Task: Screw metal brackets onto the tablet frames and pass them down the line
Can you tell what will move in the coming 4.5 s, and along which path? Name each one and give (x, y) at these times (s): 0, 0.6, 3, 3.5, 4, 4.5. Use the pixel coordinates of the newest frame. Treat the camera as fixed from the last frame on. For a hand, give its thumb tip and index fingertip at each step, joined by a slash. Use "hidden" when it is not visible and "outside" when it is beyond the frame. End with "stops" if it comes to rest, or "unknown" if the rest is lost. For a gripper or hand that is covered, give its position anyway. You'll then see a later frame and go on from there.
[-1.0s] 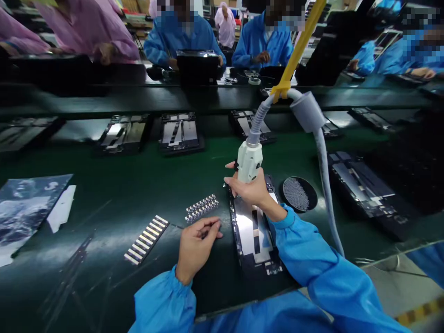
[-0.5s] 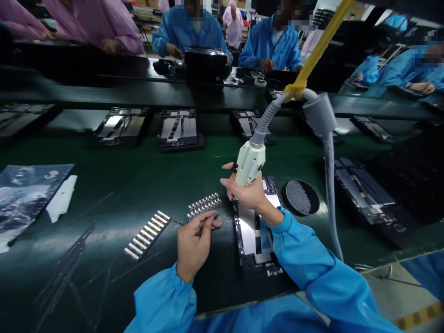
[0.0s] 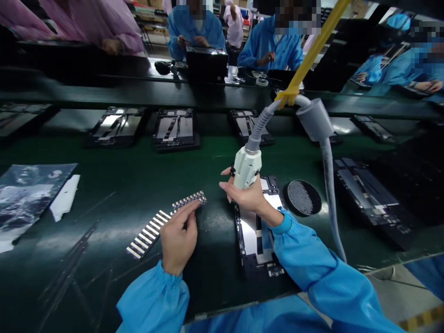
white electric screwdriver: (247, 167) (347, 205) (357, 171) (333, 168) (328, 169) (327, 163)
black tablet frame with silver batteries: (259, 228) (257, 221) (172, 126) stops
black tablet frame with silver batteries: (175, 128) (175, 128) hidden (252, 214) (256, 217) (256, 217)
left hand: (195, 213)/(202, 204) (263, 273)/(264, 253) unknown
right hand: (220, 183)/(223, 177) (305, 241)/(286, 220) (321, 174)/(322, 170) (309, 170)/(309, 167) (306, 173)/(307, 169) (289, 177)/(283, 163)

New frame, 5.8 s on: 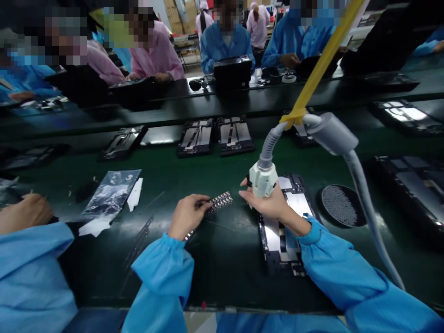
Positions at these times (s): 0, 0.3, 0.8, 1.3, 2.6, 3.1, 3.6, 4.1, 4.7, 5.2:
white electric screwdriver: (263, 179) (364, 164) (395, 174) (375, 173) (266, 163) (324, 157) outside (359, 221) (359, 226) (335, 203)
black tablet frame with silver batteries: (284, 225) (284, 225) (284, 225) (284, 225) (284, 225) (283, 218) (269, 209) (235, 139) (217, 137) (217, 137)
black tablet frame with silver batteries: (236, 134) (236, 134) (236, 134) (236, 134) (236, 134) (236, 134) (236, 134) (236, 134) (193, 133) (224, 165)
left hand: (218, 205)/(217, 202) (219, 209)/(210, 207) unknown
right hand: (241, 193)/(243, 187) (301, 183)/(302, 163) (350, 176)/(353, 171) (343, 176)/(344, 172) (242, 180)/(245, 177) (277, 184)/(275, 170) outside/(395, 282) (363, 270)/(313, 240) (340, 233)/(319, 234) (332, 239)/(305, 209)

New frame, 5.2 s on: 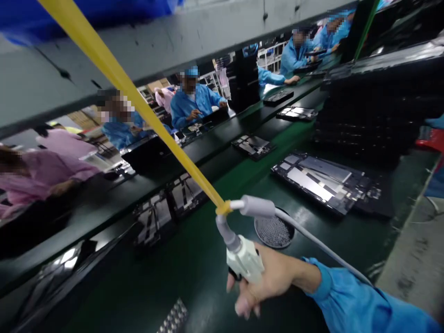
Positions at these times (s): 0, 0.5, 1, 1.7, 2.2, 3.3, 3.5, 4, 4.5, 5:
white electric screwdriver: (245, 260) (281, 186) (269, 191) (267, 212) (194, 261) (204, 263) (263, 213) (268, 196) (265, 197) (197, 248)
strip of small metal brackets: (172, 319) (172, 319) (172, 319) (172, 319) (172, 319) outside outside outside stops
black tablet frame with silver batteries: (157, 263) (234, 295) (245, 287) (247, 303) stops
right hand: outside/(226, 290) (259, 205)/(261, 199) (253, 208)/(255, 202) (236, 239)/(235, 224) (166, 310)/(170, 289) (174, 317)/(177, 282) (229, 250)/(234, 231) (248, 214)/(250, 206) (248, 214)/(251, 207) (177, 295)/(179, 276)

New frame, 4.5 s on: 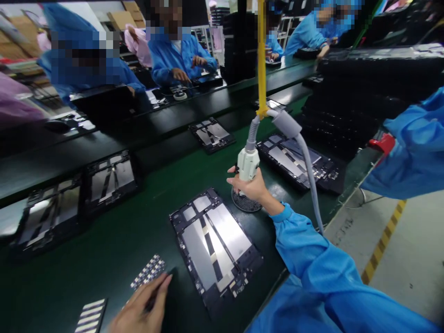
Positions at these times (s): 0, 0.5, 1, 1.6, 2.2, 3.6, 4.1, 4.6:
white electric screwdriver: (248, 166) (173, 201) (171, 202) (167, 214) (222, 190) (251, 160) (253, 156) (248, 159)
black tablet frame with silver batteries: (216, 248) (216, 248) (216, 248) (216, 248) (184, 226) (87, 191) stops
black tablet frame with silver batteries: (111, 179) (111, 179) (111, 179) (111, 179) (111, 179) hidden (220, 247) (223, 253)
left hand: (169, 280)/(169, 273) (178, 280)/(182, 281) (155, 296)/(163, 286) (171, 308)/(189, 283) (203, 266)/(202, 247) unknown
right hand: (229, 179)/(232, 173) (146, 240)/(150, 225) (142, 237)/(148, 225) (140, 251)/(149, 239) (182, 221)/(186, 205) (224, 180)/(229, 172) (231, 171)/(234, 163) (230, 173)/(233, 165)

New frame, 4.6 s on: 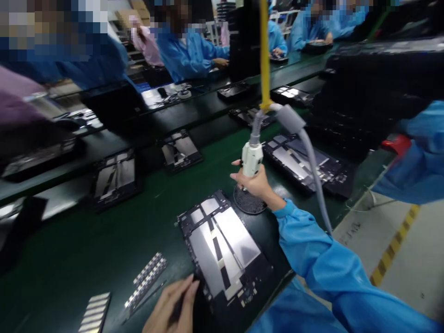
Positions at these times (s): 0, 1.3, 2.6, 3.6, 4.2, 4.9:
white electric screwdriver: (252, 159) (177, 215) (193, 213) (254, 162) (195, 193) (172, 208)
strip of small metal brackets: (146, 280) (146, 280) (156, 275) (178, 250) (116, 324) (122, 306)
left hand: (192, 281)/(192, 274) (193, 244)/(190, 245) (147, 280)/(144, 275) (168, 248)/(175, 244) (173, 260)/(175, 247) (150, 278)/(156, 265)
right hand: (233, 173)/(237, 164) (147, 255)/(150, 235) (158, 251)/(159, 229) (229, 178)/(233, 173) (161, 231)/(164, 211) (143, 245)/(148, 224)

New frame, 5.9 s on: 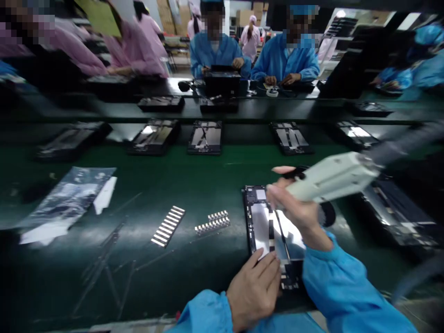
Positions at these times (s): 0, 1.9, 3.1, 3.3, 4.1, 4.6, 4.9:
white electric screwdriver: (333, 179) (371, 183) (381, 179) (388, 184) (283, 186) (264, 186) (252, 196)
strip of small metal brackets: (212, 222) (212, 222) (212, 222) (212, 222) (212, 222) (212, 222) (219, 213)
black tablet frame with silver batteries: (276, 233) (204, 140) stops
black tablet frame with silver batteries: (206, 137) hidden (271, 231) stops
right hand: (268, 187)/(275, 171) (336, 182)/(337, 181) (329, 175)/(337, 169) (326, 181)/(336, 172) (249, 196)/(253, 182) (237, 199)/(238, 188) (233, 204)/(237, 201)

